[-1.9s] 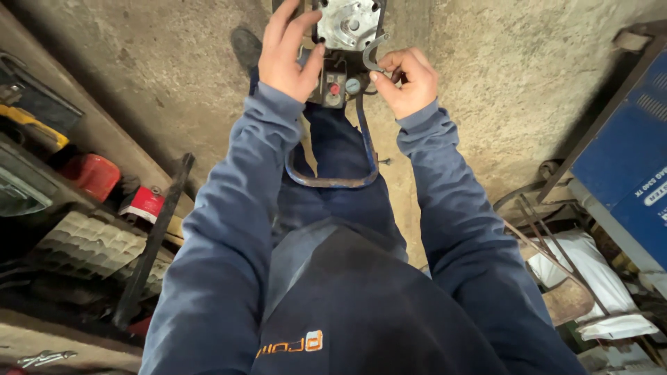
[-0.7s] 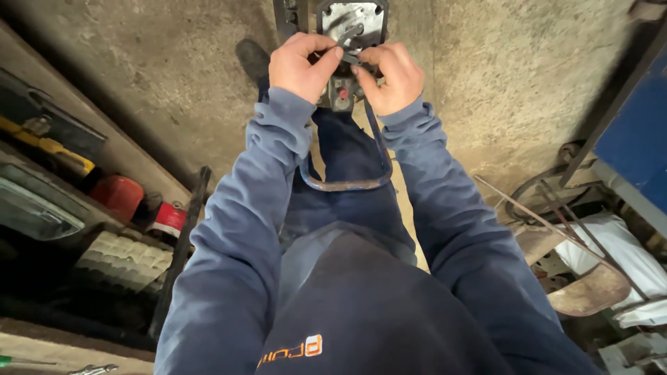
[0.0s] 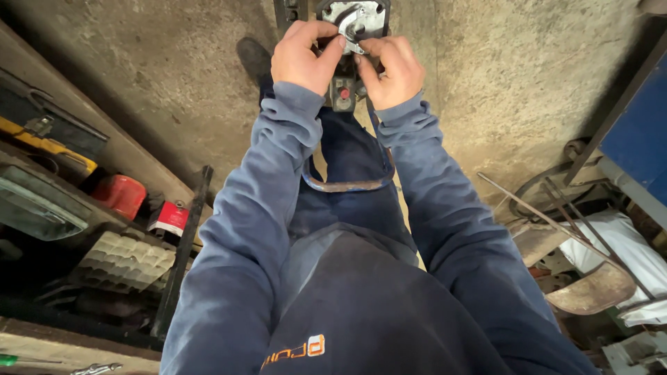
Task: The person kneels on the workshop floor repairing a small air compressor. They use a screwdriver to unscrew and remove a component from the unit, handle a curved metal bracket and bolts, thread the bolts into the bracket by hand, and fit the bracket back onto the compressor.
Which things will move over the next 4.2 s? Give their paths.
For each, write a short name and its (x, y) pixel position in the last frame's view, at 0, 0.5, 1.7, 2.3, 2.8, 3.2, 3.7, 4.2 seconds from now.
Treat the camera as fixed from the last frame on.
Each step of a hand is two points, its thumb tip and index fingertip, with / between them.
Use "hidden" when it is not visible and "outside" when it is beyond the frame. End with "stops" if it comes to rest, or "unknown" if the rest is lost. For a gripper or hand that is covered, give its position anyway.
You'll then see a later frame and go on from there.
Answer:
left hand: (341, 40)/(334, 33) (343, 50)/(335, 26) (342, 53)/(337, 29) (341, 54)/(337, 30) (340, 55)/(335, 31) (340, 54)/(334, 32) (339, 54)/(335, 30) (310, 49)/(305, 25)
right hand: (361, 57)/(367, 45) (363, 55)/(368, 43) (363, 60)/(368, 48) (362, 61)/(368, 48) (367, 64)/(374, 48) (371, 61)/(377, 47) (364, 64)/(371, 50) (374, 56)/(384, 42)

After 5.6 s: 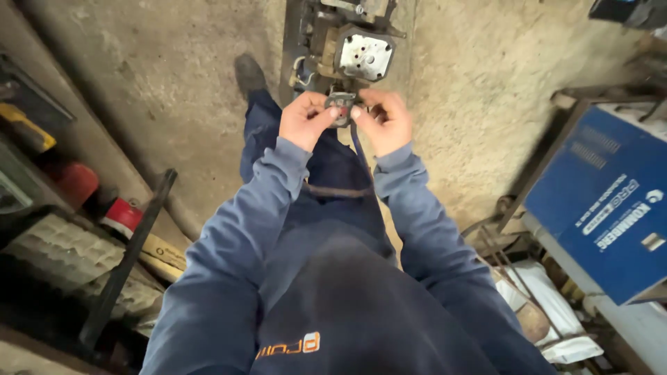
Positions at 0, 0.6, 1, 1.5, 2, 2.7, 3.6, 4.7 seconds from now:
curved metal bracket: (342, 98) (240, 115) (73, 179) (74, 166) (70, 163) (85, 161) (81, 165) (8, 230)
left hand: (337, 111)/(334, 105) (248, 133)/(239, 124) (62, 197)/(62, 185) (73, 184)/(72, 174) (83, 179)/(90, 169) (92, 178)/(104, 173) (70, 175)/(81, 173) (1, 239)/(9, 234)
right hand: (355, 112)/(364, 95) (246, 116)/(248, 112) (74, 176)/(92, 170) (70, 164)/(83, 162) (69, 164)/(82, 162) (85, 162)/(95, 161) (106, 140)/(113, 132) outside

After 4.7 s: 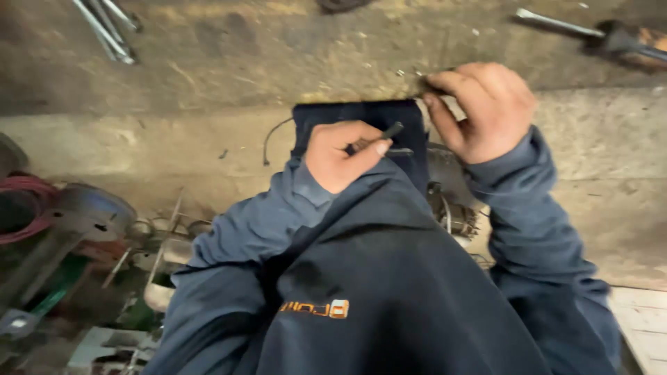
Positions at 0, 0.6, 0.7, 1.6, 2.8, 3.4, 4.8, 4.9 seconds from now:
curved metal bracket: (384, 135) (365, 106) (366, 102) (379, 118) (390, 129) hidden hidden hidden
small silver bolt: (421, 76) hidden hidden (398, 105) (401, 121) (397, 132) (399, 122) (401, 122)
left hand: (379, 144)/(377, 137) (365, 118)/(363, 116) (363, 115)/(363, 115) (378, 125)/(373, 117) (378, 130)/(381, 118) (385, 134)/(390, 118) (388, 139)/(392, 125) (388, 141)/(393, 126)
right hand: (433, 94)/(436, 82) (421, 75)/(430, 58) (428, 76)/(436, 66) (397, 122)/(410, 113) (402, 133)/(414, 123) (395, 144)/(412, 137) (393, 138)/(410, 129) (396, 136)/(413, 129)

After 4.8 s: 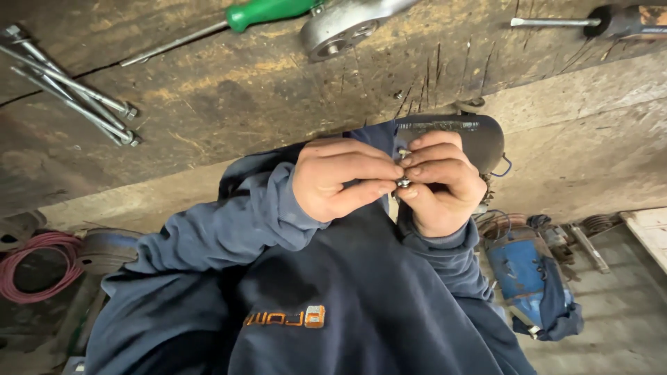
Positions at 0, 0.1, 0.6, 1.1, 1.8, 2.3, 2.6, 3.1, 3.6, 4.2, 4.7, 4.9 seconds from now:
curved metal bracket: hidden hidden (389, 173) (386, 170) (382, 167) (369, 141) (369, 138) (372, 122) (382, 122) (392, 123) (396, 129) (396, 129)
small silver bolt: (403, 183) (405, 181) (399, 175) (391, 183) (380, 158) (348, 121) (344, 116) (348, 100) (355, 103) (363, 103) (369, 114) (370, 116)
small silver bolt: (397, 95) (397, 95) (397, 95) (397, 95) (397, 95) (397, 95) (391, 115) (381, 143) (389, 141) (390, 147) (416, 132) (412, 133)
left hand: (389, 187)/(393, 174) (389, 187)/(394, 171) (381, 175)/(388, 168) (379, 189)/(383, 174) (372, 165)/(371, 156) (340, 128)/(342, 114) (340, 121)/(339, 112) (340, 107)/(340, 97) (350, 114)/(347, 102) (361, 112)/(360, 100) (368, 122)/(367, 110) (368, 124)/(369, 112)
right hand: (394, 185)/(413, 172) (398, 184)/(417, 171) (398, 180)/(410, 166) (396, 193)/(406, 178) (411, 171)/(419, 151) (409, 109)/(426, 87) (421, 108)/(426, 87) (396, 154)/(398, 143) (404, 148)/(408, 142) (404, 158)/(414, 152) (429, 143)/(438, 134) (426, 144)/(434, 136)

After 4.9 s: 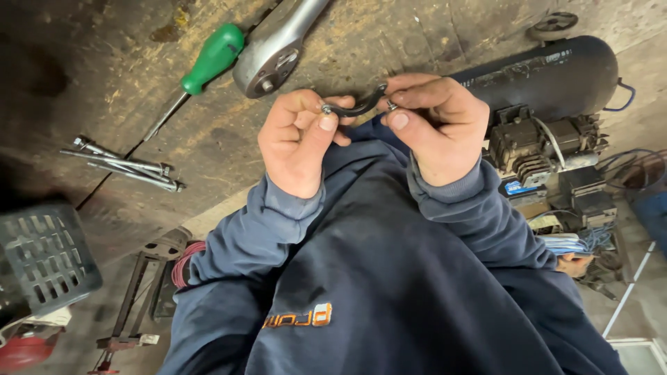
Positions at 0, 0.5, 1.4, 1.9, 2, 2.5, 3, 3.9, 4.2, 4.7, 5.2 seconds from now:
curved metal bracket: (357, 110) (356, 99) (362, 107) (363, 115) (364, 114) (367, 117) (368, 122) (368, 128) (362, 126) (359, 134) (364, 131)
small silver bolt: (326, 108) (325, 103) (326, 100) (325, 105) (328, 108) (335, 122) (342, 133) (345, 148) (339, 143) (336, 153) (336, 152)
small silver bolt: (392, 106) (387, 110) (383, 120) (388, 106) (387, 104) (389, 101) (393, 108) (403, 119) (399, 123) (395, 136) (397, 131)
left hand: (327, 116)/(324, 105) (328, 111)/(322, 97) (332, 106)/(322, 95) (329, 110)/(322, 96) (330, 113)/(321, 100) (336, 126)/(327, 114) (340, 135)/(333, 125) (339, 146)/(331, 143) (332, 144)/(322, 138) (328, 151)/(323, 145) (327, 151)/(325, 146)
right hand: (396, 113)/(402, 102) (391, 116)/(398, 108) (390, 128)/(398, 117) (397, 113)/(407, 102) (396, 112)/(407, 100) (396, 108)/(409, 100) (398, 118)/(410, 107) (400, 131)/(407, 115) (391, 136)/(404, 121) (385, 142)/(398, 128) (386, 139)/(400, 127)

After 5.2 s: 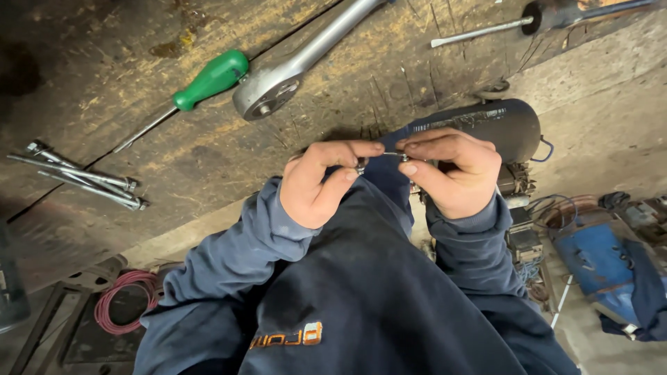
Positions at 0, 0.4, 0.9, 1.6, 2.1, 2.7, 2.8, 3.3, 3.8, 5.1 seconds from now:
curved metal bracket: (386, 153) (392, 151) (390, 155) (381, 163) (378, 159) (386, 165) (387, 163) (397, 163) (447, 211) (506, 208)
small silver bolt: (360, 169) (360, 166) (358, 160) (359, 152) (357, 145) (368, 174) (367, 167) (375, 166) (433, 214) hidden
small silver bolt: (404, 157) (407, 150) (407, 156) (406, 162) (402, 157) (405, 163) (407, 162) (418, 170) hidden hidden
left hand: (351, 166)/(350, 162) (349, 163)/(346, 160) (352, 161)/(348, 157) (349, 156)/(347, 145) (346, 154)/(347, 140) (360, 177)/(357, 168) (357, 172)/(353, 165) (378, 173)/(368, 154) (435, 216)/(436, 192) (519, 203)/(526, 201)
right hand: (402, 162)/(416, 153) (404, 157)/(422, 146) (404, 161)/(416, 148) (402, 164)/(422, 154) (399, 161)/(418, 152) (404, 165)/(420, 160) (405, 164)/(420, 157) (413, 168)/(431, 165) (446, 217)/(469, 219) (498, 209)/(498, 208)

